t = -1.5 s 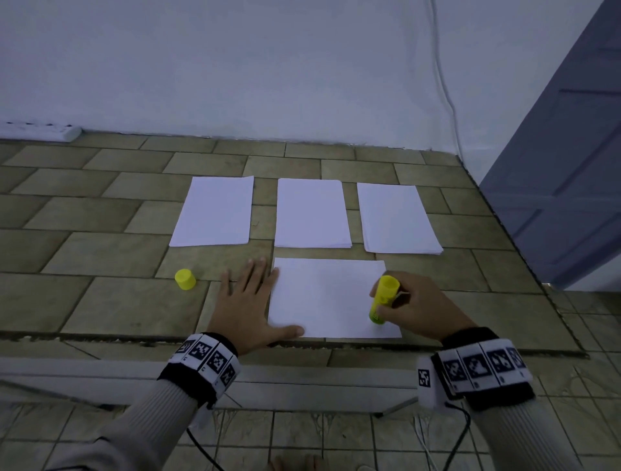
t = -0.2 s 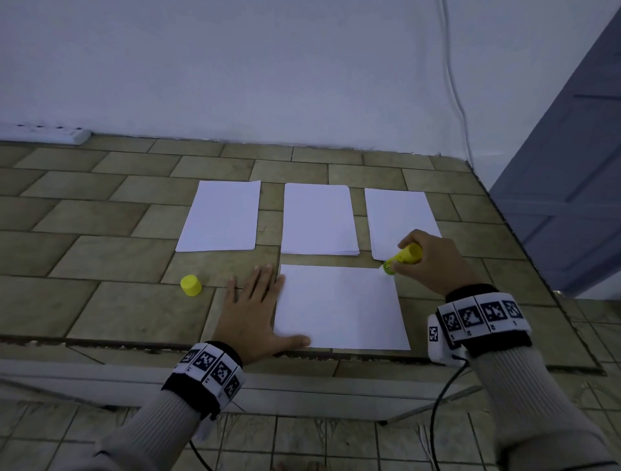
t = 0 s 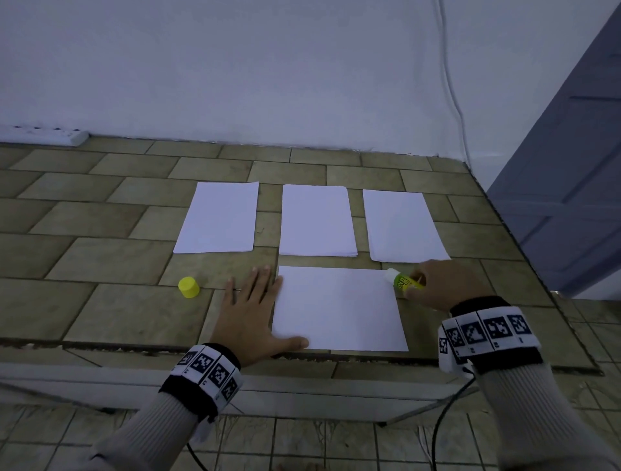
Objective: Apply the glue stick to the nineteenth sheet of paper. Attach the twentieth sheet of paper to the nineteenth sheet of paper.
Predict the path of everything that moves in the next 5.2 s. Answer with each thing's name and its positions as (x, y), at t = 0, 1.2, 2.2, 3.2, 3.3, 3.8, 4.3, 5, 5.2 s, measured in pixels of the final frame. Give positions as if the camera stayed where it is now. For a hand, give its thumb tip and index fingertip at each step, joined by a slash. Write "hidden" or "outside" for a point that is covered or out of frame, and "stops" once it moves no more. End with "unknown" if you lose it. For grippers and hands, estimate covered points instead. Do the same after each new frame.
yellow glue stick: (404, 283) (455, 262) stops
white paper sheet: (403, 225) (403, 225) (342, 208) (331, 292) (333, 293) (329, 304) (333, 307) stops
left hand: (307, 338)/(279, 272) (300, 324)/(276, 272) (273, 260)/(272, 253) (276, 296)/(291, 277) (280, 293)/(290, 281) (281, 307)/(282, 294) stops
right hand: (405, 287)/(411, 280) (380, 243)/(388, 232) (362, 239)/(363, 219) (381, 299)/(379, 272) (384, 301)/(382, 271) (378, 318)/(378, 288) (387, 323)/(384, 291) stops

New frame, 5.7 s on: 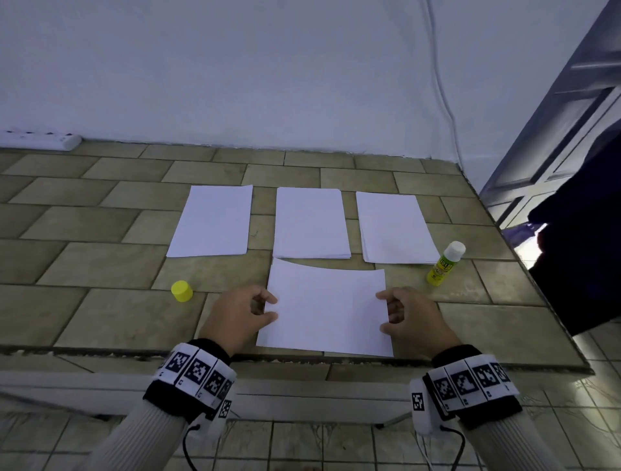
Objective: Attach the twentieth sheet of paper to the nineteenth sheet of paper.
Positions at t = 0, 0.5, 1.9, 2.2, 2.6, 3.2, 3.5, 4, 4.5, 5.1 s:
white paper sheet: (326, 310) (325, 310) (325, 309) (325, 309) (325, 309) (325, 309) (325, 309) (325, 309) (341, 287) (312, 220)
left hand: (277, 313)/(276, 302) (274, 319)/(270, 303) (295, 302)/(278, 278) (284, 298)/(275, 275) (283, 300)/(274, 279) (284, 299)/(274, 278) (296, 299)/(276, 270) (299, 302)/(276, 270) (301, 302)/(272, 263) (299, 303)/(274, 266)
right hand: (382, 327)/(376, 295) (383, 324)/(372, 297) (328, 293)/(350, 268) (276, 304)/(288, 274) (361, 297)/(371, 280) (357, 299)/(372, 271) (365, 296)/(372, 263) (368, 275)/(357, 256) (387, 245)/(377, 248) (342, 234)/(343, 225)

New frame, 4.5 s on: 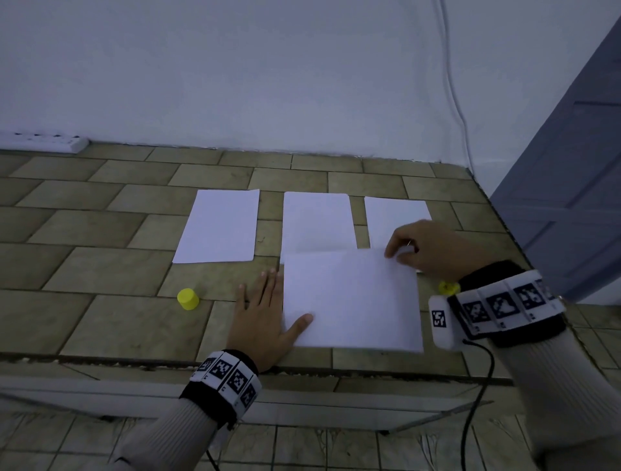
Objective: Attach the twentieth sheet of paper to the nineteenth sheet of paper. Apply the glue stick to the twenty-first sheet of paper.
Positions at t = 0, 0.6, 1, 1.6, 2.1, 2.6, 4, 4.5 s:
yellow glue stick: (449, 286) (449, 286) (449, 286) (449, 286) (449, 286) (454, 272) (388, 279) (330, 274)
white paper sheet: (351, 299) (320, 228) stops
white paper sheet: (219, 225) (219, 225) (219, 225) (219, 225) (219, 225) (222, 221) (346, 324) (339, 335)
left hand: (309, 313)/(280, 271) (307, 314)/(281, 273) (308, 314)/(283, 273) (308, 314)/(283, 275) (264, 241)/(242, 225) (247, 252)/(223, 238) (309, 324)/(285, 289) (305, 333)/(285, 292)
right hand: (398, 255)/(388, 258) (350, 242)/(351, 232) (344, 252)/(351, 237) (340, 251)/(352, 238) (441, 227)/(479, 207) (443, 261)/(463, 248) (376, 282)/(382, 270) (322, 279)/(329, 263)

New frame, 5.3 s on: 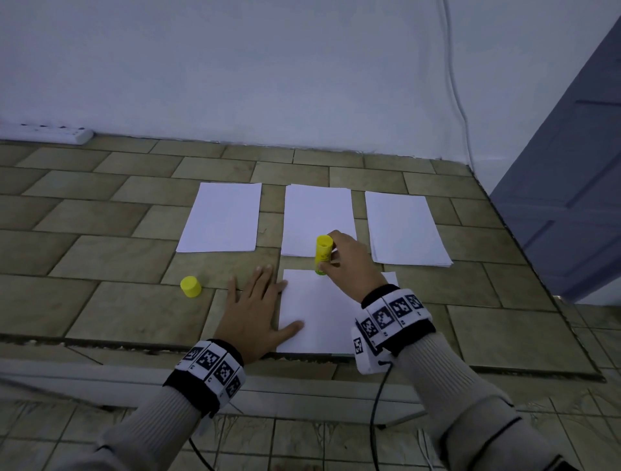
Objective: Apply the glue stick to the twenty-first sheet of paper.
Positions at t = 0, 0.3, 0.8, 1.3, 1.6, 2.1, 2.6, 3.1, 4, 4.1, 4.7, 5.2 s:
yellow glue stick: (323, 254) (389, 254) (332, 268) (309, 281) (382, 285) (330, 307) (309, 324) (411, 325) (289, 316) (288, 310) (308, 257) (348, 320)
left hand: (303, 320)/(285, 280) (302, 320)/(285, 279) (308, 327)/(286, 276) (308, 328)/(284, 276) (307, 329)/(285, 277) (286, 303)/(284, 278) (287, 303)/(284, 279) (284, 304)/(283, 282) (305, 336)/(287, 278) stops
right hand: (321, 266)/(323, 254) (384, 263)/(387, 253) (323, 276)/(330, 271) (301, 290)/(306, 280) (376, 284)/(383, 288) (321, 316)/(328, 309) (301, 333)/(304, 319) (402, 331)/(403, 323) (282, 329)/(281, 307) (283, 321)/(283, 300) (307, 268)/(311, 259) (342, 327)/(338, 318)

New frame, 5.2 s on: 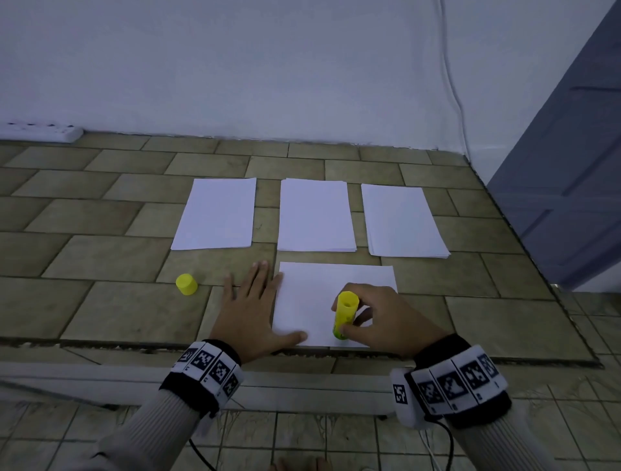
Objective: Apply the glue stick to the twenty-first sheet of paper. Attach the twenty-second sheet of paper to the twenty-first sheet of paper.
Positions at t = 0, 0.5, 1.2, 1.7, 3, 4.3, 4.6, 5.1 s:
yellow glue stick: (344, 315) (341, 262) (403, 313) (403, 304) (449, 262) (457, 255) stops
white paper sheet: (402, 220) (402, 220) (402, 220) (402, 220) (402, 220) (402, 220) (393, 206) (327, 269)
left hand: (307, 333)/(280, 270) (305, 332)/(279, 270) (306, 333)/(279, 270) (306, 332)/(279, 271) (306, 331)/(279, 269) (300, 316)/(273, 266) (295, 307)/(270, 263) (268, 242)/(279, 242)
right hand: (339, 321)/(336, 313) (339, 268)/(343, 266) (393, 321)/(391, 308) (392, 310)/(390, 300) (438, 268)/(453, 253) (380, 247)/(392, 243) (384, 218)/(392, 213) (364, 297)/(358, 275)

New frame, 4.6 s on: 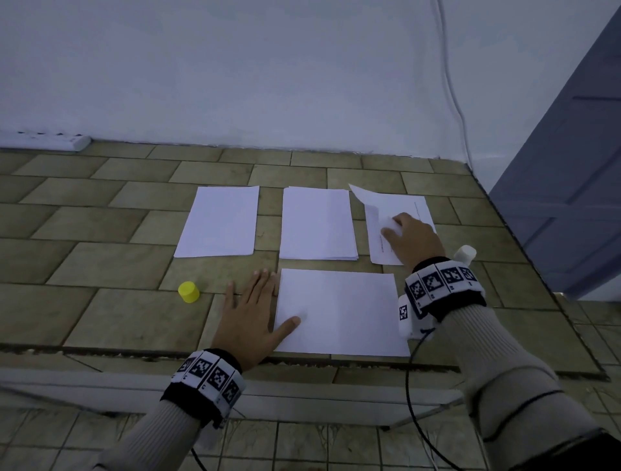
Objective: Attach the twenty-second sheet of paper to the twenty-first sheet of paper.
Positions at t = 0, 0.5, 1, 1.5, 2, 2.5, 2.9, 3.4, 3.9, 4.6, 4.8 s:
white paper sheet: (394, 216) (328, 278) (332, 277) (338, 299) (340, 310) stops
left hand: (297, 316)/(272, 271) (270, 251)/(281, 250) (281, 294)/(288, 274) (288, 301)/(293, 294) (288, 310)/(293, 303) (289, 310)/(291, 302) (289, 310)/(290, 301) (289, 312)/(290, 303) (289, 315)/(283, 296) (308, 302)/(291, 291) (316, 305)/(293, 280)
right hand: (386, 227)/(394, 221) (366, 306)/(359, 284) (389, 302)/(384, 266) (391, 306)/(388, 291) (395, 322)/(389, 304) (394, 325)/(387, 306) (395, 326)/(389, 307) (395, 326)/(389, 306) (394, 326)/(387, 306) (293, 313)/(303, 278) (340, 303)/(349, 272)

